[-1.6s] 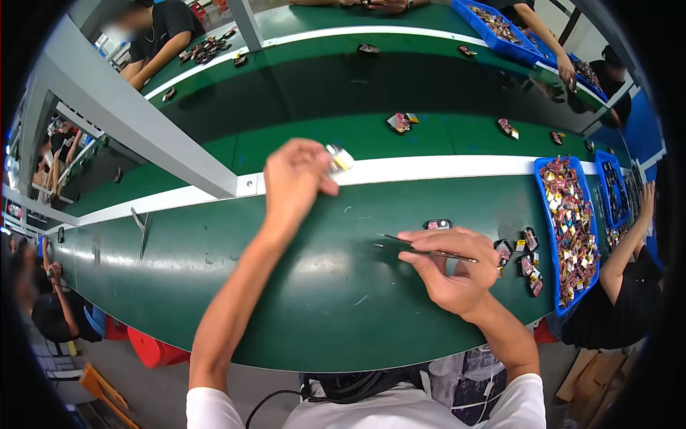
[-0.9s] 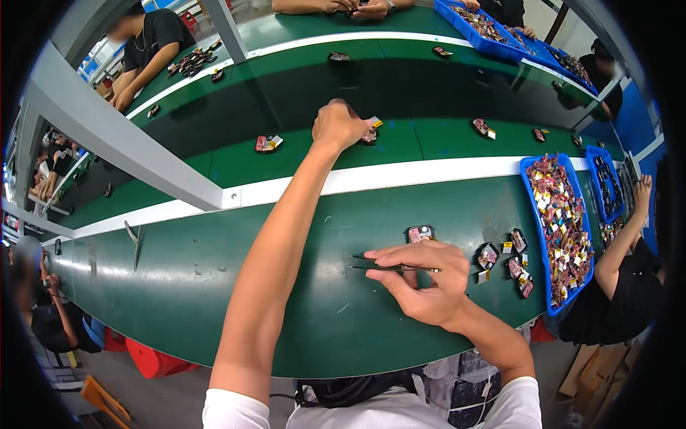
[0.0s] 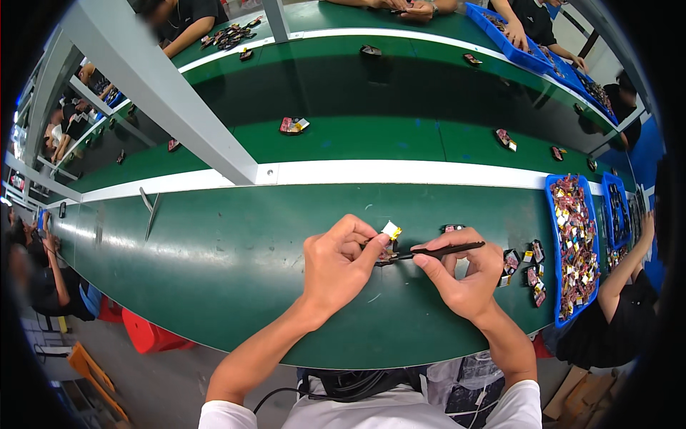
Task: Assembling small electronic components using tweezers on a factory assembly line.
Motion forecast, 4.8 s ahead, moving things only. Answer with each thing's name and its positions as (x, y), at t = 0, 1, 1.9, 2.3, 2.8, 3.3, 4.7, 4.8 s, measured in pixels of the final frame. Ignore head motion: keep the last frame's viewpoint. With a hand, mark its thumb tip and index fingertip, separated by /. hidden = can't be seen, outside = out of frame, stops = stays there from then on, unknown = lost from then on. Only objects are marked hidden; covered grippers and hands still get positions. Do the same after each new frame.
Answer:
small black electronic module with battery: (387, 243) (390, 244) (399, 248) (401, 251) (402, 253) (402, 247) (391, 239) (391, 239)
left hand: (381, 236)/(373, 238) (383, 237)/(375, 240) (388, 236)/(396, 236) (388, 236)/(401, 235) (392, 241)/(403, 236) (392, 244)/(396, 237) (382, 235)/(389, 229) (383, 235)/(389, 229)

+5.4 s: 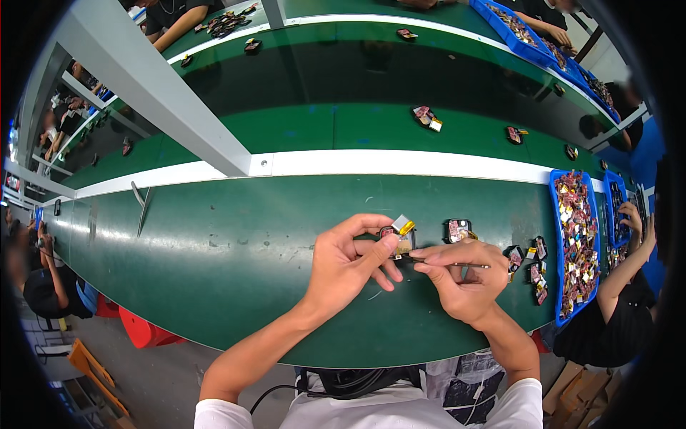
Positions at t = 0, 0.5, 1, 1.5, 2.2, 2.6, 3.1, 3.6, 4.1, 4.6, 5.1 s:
black tweezers: (448, 263) (436, 278) (447, 249) (441, 252) (448, 239) (443, 235) (442, 234) (445, 231) (449, 231) (450, 242) (450, 242)
small black electronic module with battery: (398, 239) (397, 245) (342, 112) (294, 110) stops
small black electronic module with battery: (427, 118) (427, 118) (427, 118) (408, 117) (404, 242) (404, 239) (404, 238) (409, 241) stops
left hand: (393, 236)/(394, 225) (393, 244)/(391, 232) (328, 111)/(327, 115) (395, 105)/(383, 102) (385, 220)/(383, 217) (389, 225)/(386, 218) (391, 228)/(390, 220) (393, 232)/(394, 225) (395, 229)/(397, 216) (394, 229)/(402, 220) (396, 233)/(402, 221)
right hand: (424, 260)/(431, 257) (421, 270)/(422, 273) (427, 250)/(441, 245) (422, 255)/(434, 249) (431, 242)/(445, 231) (427, 242)/(438, 230) (427, 241)/(439, 229) (428, 240)/(438, 229) (431, 239)/(440, 231) (429, 246)/(441, 239) (429, 247)/(441, 240)

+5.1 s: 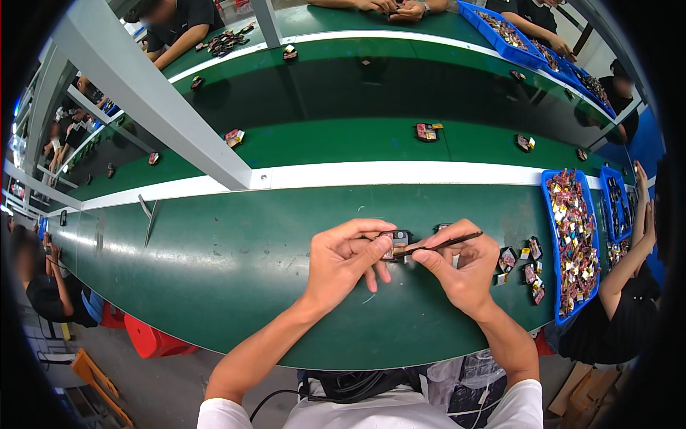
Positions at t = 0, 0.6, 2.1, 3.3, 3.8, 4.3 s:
black tweezers: (438, 246) (437, 248) (424, 273) (434, 251) (429, 255) (431, 249)
small black electronic module with battery: (396, 245) (391, 247) (383, 246) (380, 201) (298, 165) (230, 138)
small black electronic module with battery: (427, 132) (427, 132) (427, 132) (427, 132) (427, 132) (361, 165)
left hand: (386, 240)/(392, 228) (385, 242)/(391, 231) (388, 240)/(382, 237) (368, 197)/(364, 189) (329, 115)/(327, 116) (347, 154)/(340, 158)
right hand: (418, 251)/(429, 244) (417, 255)/(429, 248) (411, 269)/(411, 270) (416, 252)/(424, 247) stops

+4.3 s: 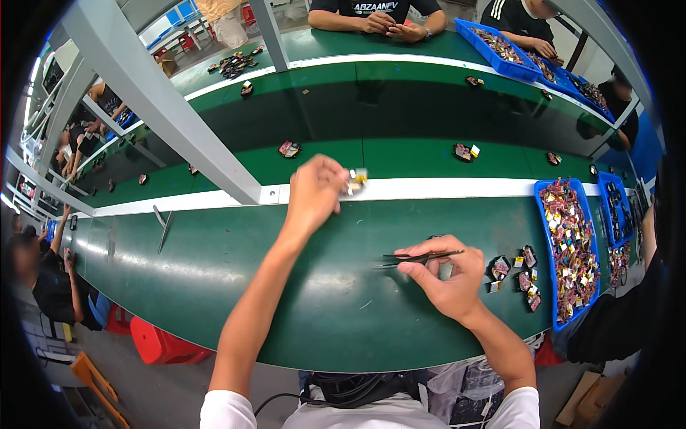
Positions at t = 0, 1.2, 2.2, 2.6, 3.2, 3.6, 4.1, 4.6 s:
black tweezers: (422, 257) (422, 248) (426, 260) (425, 262) (424, 265) (424, 260) (421, 270) (419, 285)
small black electronic module with battery: (354, 181) (375, 248) (375, 256) (375, 258) (378, 259) (377, 258) stops
left hand: (347, 173)/(341, 176) (377, 250)/(376, 245) (376, 249)/(388, 243) (376, 253)/(387, 246) stops
right hand: (405, 263)/(414, 258) (411, 255)/(419, 246) (407, 266)/(415, 261) (406, 267)/(414, 263) (405, 269)/(413, 265) (406, 268)/(416, 260) (404, 273)/(414, 267) (405, 279)/(403, 279)

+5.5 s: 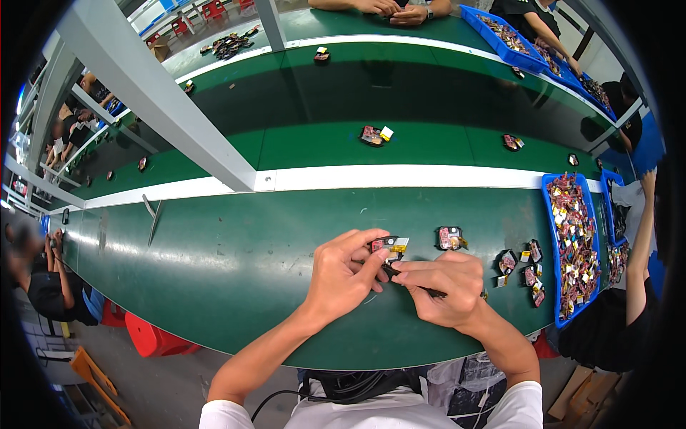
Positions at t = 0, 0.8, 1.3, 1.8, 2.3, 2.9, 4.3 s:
black tweezers: (422, 283) (434, 256) (430, 253) (429, 247) (427, 244) (430, 238) (435, 245)
small black electronic module with battery: (388, 250) (305, 118) (282, 126) stops
small black electronic module with battery: (375, 135) (375, 135) (359, 139) (379, 249) (379, 245) (384, 246) (393, 251)
left hand: (383, 251)/(388, 235) (297, 111)/(284, 105) (346, 132)/(334, 135) (371, 235)/(371, 230) (377, 238)/(377, 231) (383, 244)/(380, 231) (382, 242)/(390, 236)
right hand: (409, 276)/(408, 276) (416, 255)/(428, 252) (415, 255)/(427, 250) (415, 254)/(425, 243) (414, 250)/(426, 240) (416, 246)/(425, 236) (417, 253)/(428, 244)

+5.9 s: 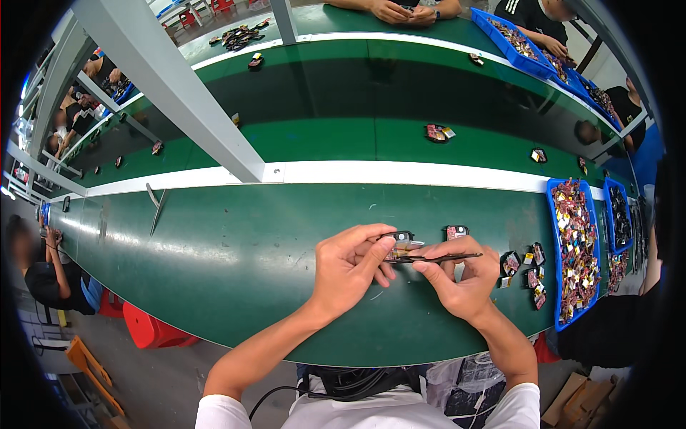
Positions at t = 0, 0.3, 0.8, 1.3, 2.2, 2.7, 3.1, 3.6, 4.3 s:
black tweezers: (435, 258) (438, 262) (431, 280) (447, 250) (446, 234) (439, 238) (443, 236) (443, 237) (444, 246)
small black electronic module with battery: (400, 246) (402, 247) (403, 247) (337, 122) (308, 129) stops
small black electronic module with battery: (438, 133) (438, 133) (438, 133) (438, 133) (404, 225) (401, 236) (410, 238) stops
left hand: (388, 240)/(394, 230) (390, 241)/(395, 230) (395, 244)/(396, 232) (325, 111)/(319, 111) (379, 206)/(378, 207) (388, 227)/(387, 221) (394, 230)/(394, 220) (393, 232)/(393, 223) (392, 230)/(398, 227)
right hand: (419, 261)/(429, 254) (420, 264)/(429, 260) (417, 271)/(416, 271) (429, 247)/(442, 244) (432, 241)/(442, 232) (425, 244)/(437, 233) (430, 242)/(439, 230) (428, 243)/(437, 236) (426, 250)/(437, 242)

